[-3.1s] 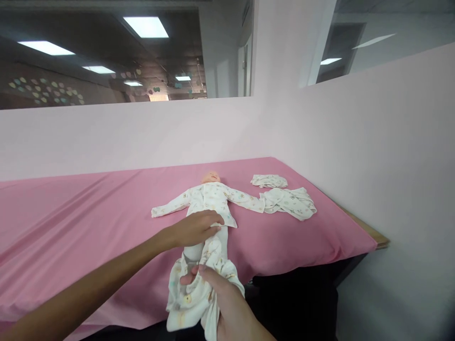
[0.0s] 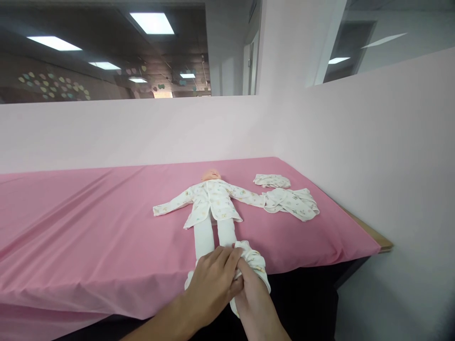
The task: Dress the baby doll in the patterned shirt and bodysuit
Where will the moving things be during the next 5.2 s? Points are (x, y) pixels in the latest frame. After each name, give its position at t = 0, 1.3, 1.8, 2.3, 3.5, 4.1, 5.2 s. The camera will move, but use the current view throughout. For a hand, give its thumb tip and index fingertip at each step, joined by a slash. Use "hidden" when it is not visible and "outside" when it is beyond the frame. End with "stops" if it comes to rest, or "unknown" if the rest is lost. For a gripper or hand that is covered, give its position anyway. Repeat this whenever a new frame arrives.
white patterned baby pants: (238, 268) (235, 266) (233, 264) (232, 268) (214, 268) (212, 255) (218, 245)
left hand: (232, 267)/(243, 251) (223, 267)/(231, 268) (224, 266)/(234, 257) (227, 256)/(242, 246) (194, 262)/(196, 266) (198, 236)/(191, 244) (193, 211)/(196, 207)

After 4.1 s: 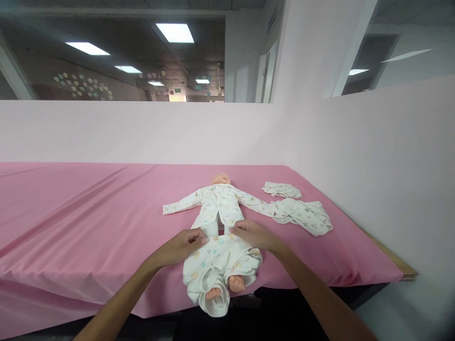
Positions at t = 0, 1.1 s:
white patterned baby pants: (220, 262) (224, 252)
left hand: (207, 240)/(199, 248) (203, 214)/(206, 210)
right hand: (231, 227)/(242, 238) (244, 223)/(237, 219)

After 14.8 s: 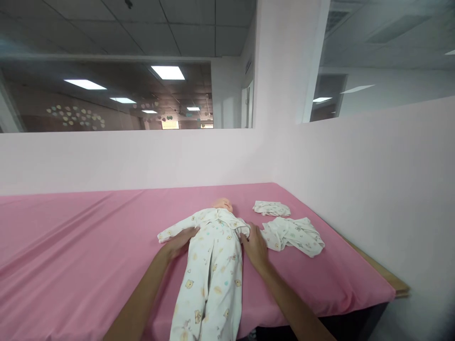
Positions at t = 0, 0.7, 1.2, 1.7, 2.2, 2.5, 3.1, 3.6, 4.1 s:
white patterned long-sleeved baby shirt: (216, 219) (216, 221) (215, 220) (216, 226) (216, 228) (215, 223) (215, 227) (216, 227) (217, 234)
left hand: (200, 230)/(201, 236) (196, 228)/(201, 222) (192, 220)/(193, 225) (190, 243)/(193, 242) (183, 251)/(189, 248) (197, 236)/(200, 238) (205, 244)/(206, 249) (206, 220)/(210, 221) (220, 212)/(222, 211)
right hand: (244, 232)/(244, 227) (241, 240)/(234, 231) (230, 231)/(229, 233) (243, 245)/(243, 251) (246, 257)/(245, 262) (238, 239)/(228, 231) (217, 255)/(217, 265) (213, 212)/(217, 210) (226, 210)/(223, 214)

